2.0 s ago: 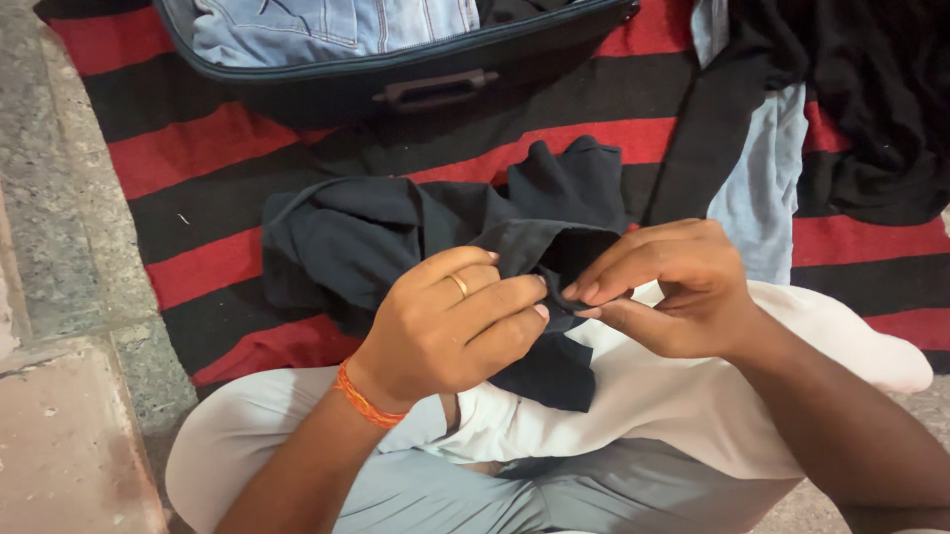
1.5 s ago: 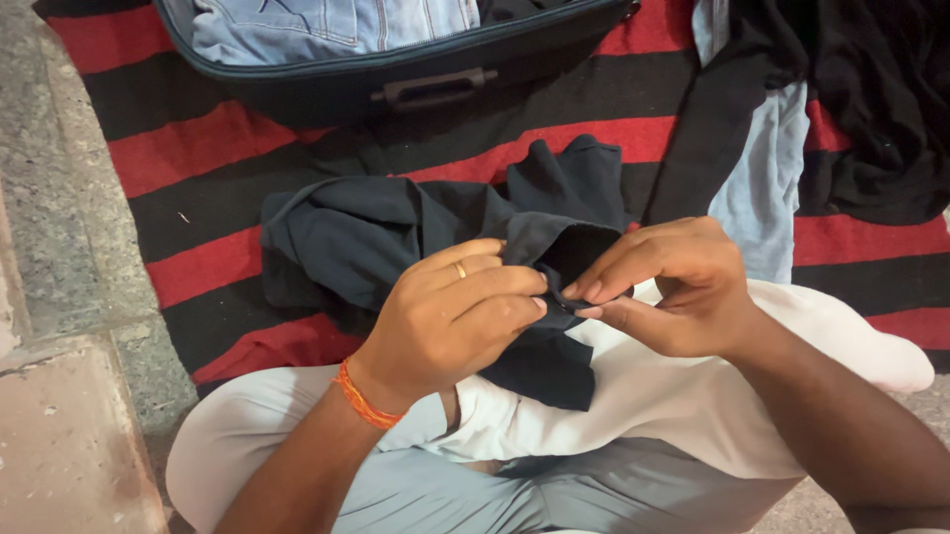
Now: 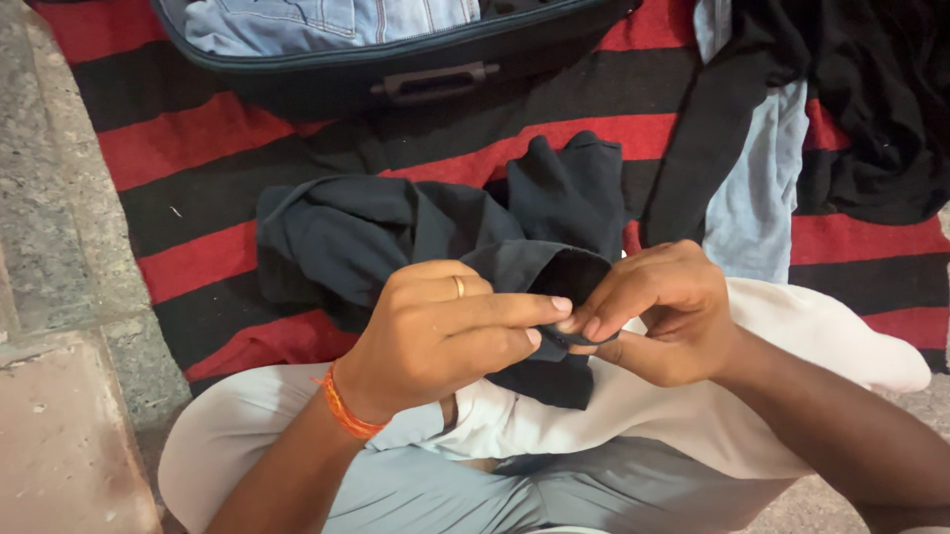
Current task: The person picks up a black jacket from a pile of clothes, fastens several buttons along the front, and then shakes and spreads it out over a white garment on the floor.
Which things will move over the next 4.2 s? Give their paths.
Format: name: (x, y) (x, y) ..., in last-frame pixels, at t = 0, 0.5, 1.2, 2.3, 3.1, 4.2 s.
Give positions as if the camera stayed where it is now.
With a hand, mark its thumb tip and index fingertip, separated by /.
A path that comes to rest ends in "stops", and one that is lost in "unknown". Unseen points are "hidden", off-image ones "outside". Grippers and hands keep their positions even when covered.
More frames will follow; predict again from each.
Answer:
dark navy-black jacket: (453, 234) (452, 232) (454, 229) (482, 307) (476, 280) (362, 237)
left hand: (525, 347)/(511, 342) (519, 338)/(500, 339) (518, 328)/(507, 334) (471, 212)/(442, 141) (335, 218)/(298, 214) (109, 139)/(138, 117)
right hand: (583, 343)/(603, 333) (574, 342)/(598, 337) (578, 343)/(591, 334) (591, 186)/(600, 167) (945, 63)/(931, 44) outside

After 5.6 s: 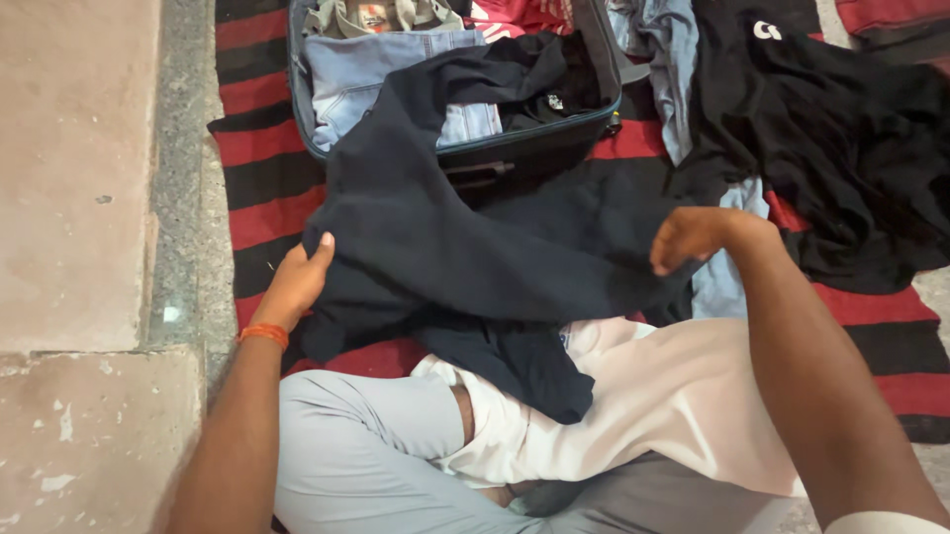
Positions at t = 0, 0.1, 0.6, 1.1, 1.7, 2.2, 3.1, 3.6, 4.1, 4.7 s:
dark navy-black jacket: (468, 252) (473, 253) (473, 258) (478, 261) (475, 253) (457, 244) (445, 224) (454, 205) (475, 122) (469, 151)
left hand: (327, 234)/(331, 239) (331, 237)/(333, 243) (355, 289)/(368, 284) (377, 272)/(377, 241) (317, 270)/(323, 232) (294, 231)/(298, 219) (211, 210)/(223, 181) (240, 109)/(246, 80) (297, 21)/outside (516, 289)/(466, 261)
right hand: (661, 268)/(654, 261) (651, 244)/(647, 230) (633, 251)/(646, 232) (623, 239)/(640, 230) (744, 148)/(726, 147) (701, 159)/(699, 138) (775, 120)/(775, 107) (754, 162)/(751, 155) (647, 41)/(670, 11) (592, 262)/(590, 240)

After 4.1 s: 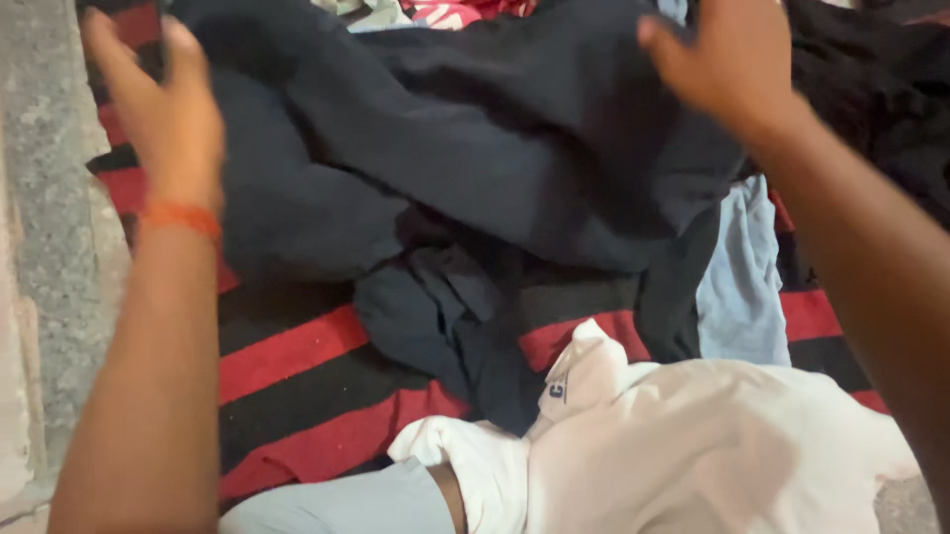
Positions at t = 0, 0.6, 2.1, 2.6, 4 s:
dark navy-black jacket: (445, 163) (434, 170) (447, 186) (449, 197) (435, 226)
left hand: (178, 34)/outside (506, 326)/(443, 295) (450, 318)/(444, 317) (354, 310)/(399, 298) (290, 358)/(296, 327)
right hand: (649, 30)/outside (591, 296)/(585, 265) (612, 292)/(592, 272) (583, 292)/(592, 263) (634, 247)/(649, 225)

